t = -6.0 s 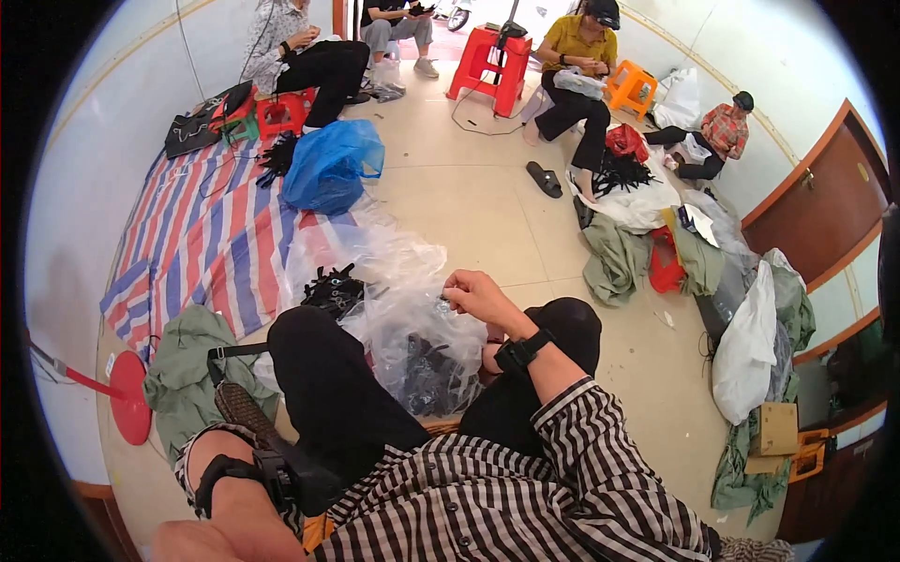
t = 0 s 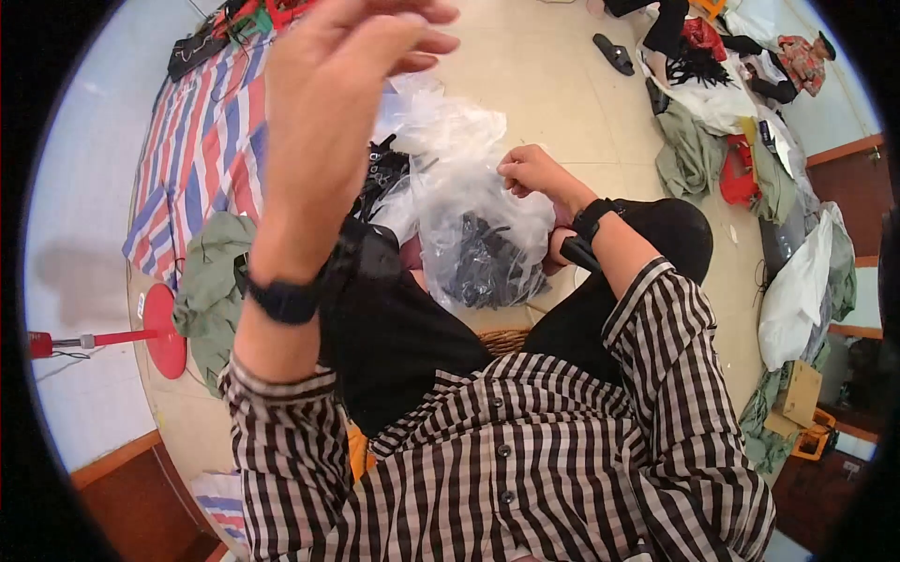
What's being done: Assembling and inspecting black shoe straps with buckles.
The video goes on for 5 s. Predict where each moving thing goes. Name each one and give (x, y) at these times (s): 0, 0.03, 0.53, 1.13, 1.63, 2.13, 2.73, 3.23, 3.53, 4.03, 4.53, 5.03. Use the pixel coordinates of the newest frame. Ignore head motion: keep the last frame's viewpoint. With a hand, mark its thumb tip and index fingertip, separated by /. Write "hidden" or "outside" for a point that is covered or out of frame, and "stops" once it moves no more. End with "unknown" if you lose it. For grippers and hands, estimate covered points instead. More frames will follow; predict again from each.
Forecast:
clear plastic bag of straps: (482, 246) (482, 246) (475, 250) (466, 252) (469, 253) (470, 268) (486, 253) stops
bundle of black straps: hidden hidden hidden hidden hidden hidden (495, 266) (494, 258) (493, 245) (490, 207) (503, 152) (489, 129)
left hand: (414, 6)/outside (418, 20)/(436, 9) (443, 105)/(461, 102) (450, 110)/(469, 108) (452, 120)/(472, 119) (464, 122)/(484, 120) (461, 124)/(478, 119) (467, 126)/(486, 125) (464, 123)/(482, 120) (453, 119)/(467, 116) (505, 180)/(503, 139) (500, 165)/(509, 155)
right hand: (502, 167)/(502, 175) (495, 174)/(495, 181) (508, 245)/(501, 228) (475, 245)/(475, 244) (483, 309)/(473, 309) (495, 277)/(489, 261) (484, 290)/(482, 277) (501, 289)/(497, 284) (501, 252)/(503, 246) (489, 202)/(494, 198) (506, 145)/(505, 144) (515, 114)/(498, 125)

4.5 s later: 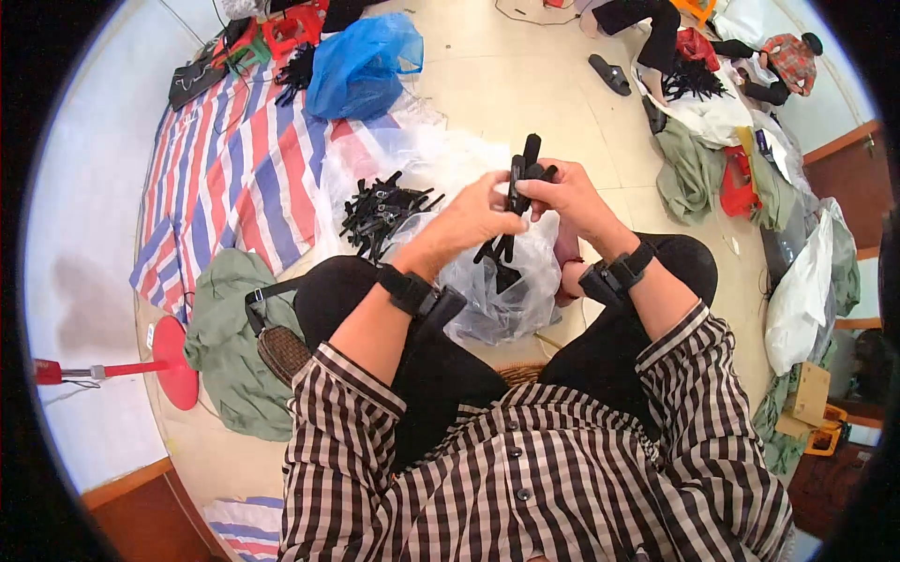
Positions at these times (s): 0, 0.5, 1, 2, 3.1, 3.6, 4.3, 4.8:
bundle of black straps: (517, 194) (505, 175) (487, 190) (427, 149) (408, 163) (376, 142) (449, 178) (454, 182)
single black strap: hidden hidden (527, 177) (461, 133) (442, 148) (411, 122) (481, 155) (487, 161)
left hand: (521, 224)/(517, 180) (516, 210)/(525, 200) (512, 189)/(525, 194) (442, 160)/(460, 169) (433, 169)/(452, 174) (404, 144)/(427, 154) (467, 177)/(488, 194) (468, 183)/(489, 194)
right hand: (521, 187)/(519, 185) (531, 160)/(513, 170) (538, 157)/(535, 167) (525, 198)/(527, 203) (519, 171)/(514, 167) (514, 237)/(511, 237) (522, 250)/(523, 245) (501, 237)/(506, 230)

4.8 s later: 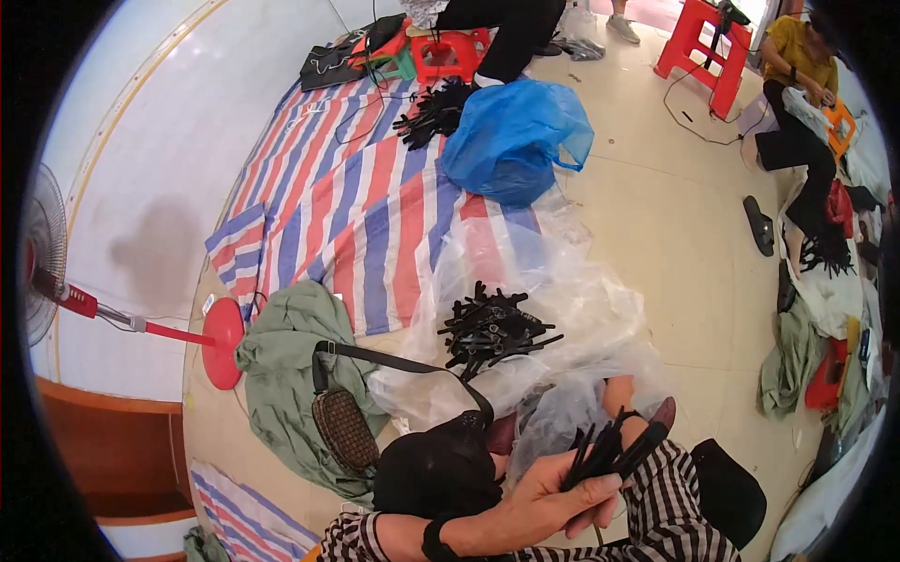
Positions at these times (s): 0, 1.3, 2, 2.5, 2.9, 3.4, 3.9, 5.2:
bundle of black straps: (596, 457) (625, 442) (639, 423) (622, 446) (619, 462) (610, 457) (622, 464) (629, 476)
single black strap: (640, 450) (658, 444) (672, 427) (662, 445) (655, 460) (646, 449) (658, 459) (664, 474)
handful of metal buckles: hidden hidden hidden hidden (657, 450) (658, 467) (662, 488) (678, 481)
single metal buckle: hidden hidden hidden hidden hidden (670, 463) (662, 483) (656, 486)
left hand: (609, 478)/(621, 484) (639, 470)/(640, 477) (645, 451)/(640, 466) (645, 465)/(649, 461) (637, 474)/(642, 474) (632, 467)/(634, 464) (641, 477)/(637, 482) (649, 494)/(640, 500)
right hand: (601, 383)/(608, 377) (622, 396)/(612, 400) (629, 429)/(611, 440) (668, 464)/(650, 475) (677, 441)/(656, 443) (681, 464)/(655, 457) (672, 489)/(658, 475) (657, 499)/(664, 482)

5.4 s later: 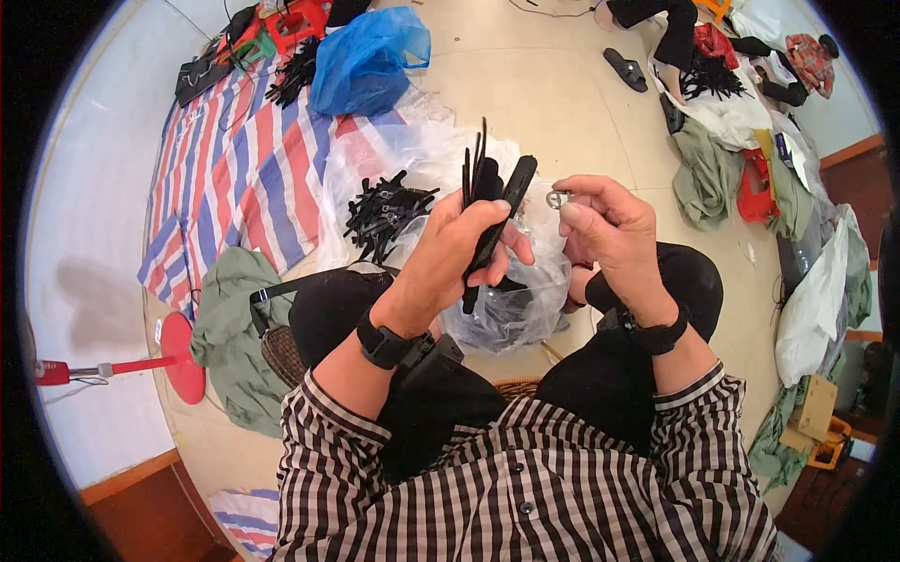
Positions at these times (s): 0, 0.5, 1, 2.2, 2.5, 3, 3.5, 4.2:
bundle of black straps: (480, 190) (493, 205) (496, 208) (500, 213) (500, 214) (500, 212) (467, 200) (481, 209)
single black strap: (516, 187) (543, 211) (543, 218) (557, 212) (559, 216) (558, 205) (559, 222) (550, 252)
handful of metal buckles: hidden hidden hidden hidden hidden hidden (590, 235) (583, 266)
single metal buckle: (557, 198) (568, 190) (562, 198) (559, 209) (555, 220) (551, 217) (562, 225) (546, 251)
left hand: (507, 205)/(514, 214) (522, 219)/(528, 233) (525, 225)/(526, 232) (531, 225)/(534, 238) (531, 232)/(535, 242) (535, 225)/(539, 228) (500, 200)/(508, 209) (518, 233)/(512, 259)
right hand: (565, 213)/(557, 192) (584, 195)/(567, 181) (577, 202)/(557, 192) (571, 210)/(554, 198) (564, 220)/(548, 206) (561, 216)/(543, 205) (555, 237)/(558, 212) (541, 267)/(547, 239)

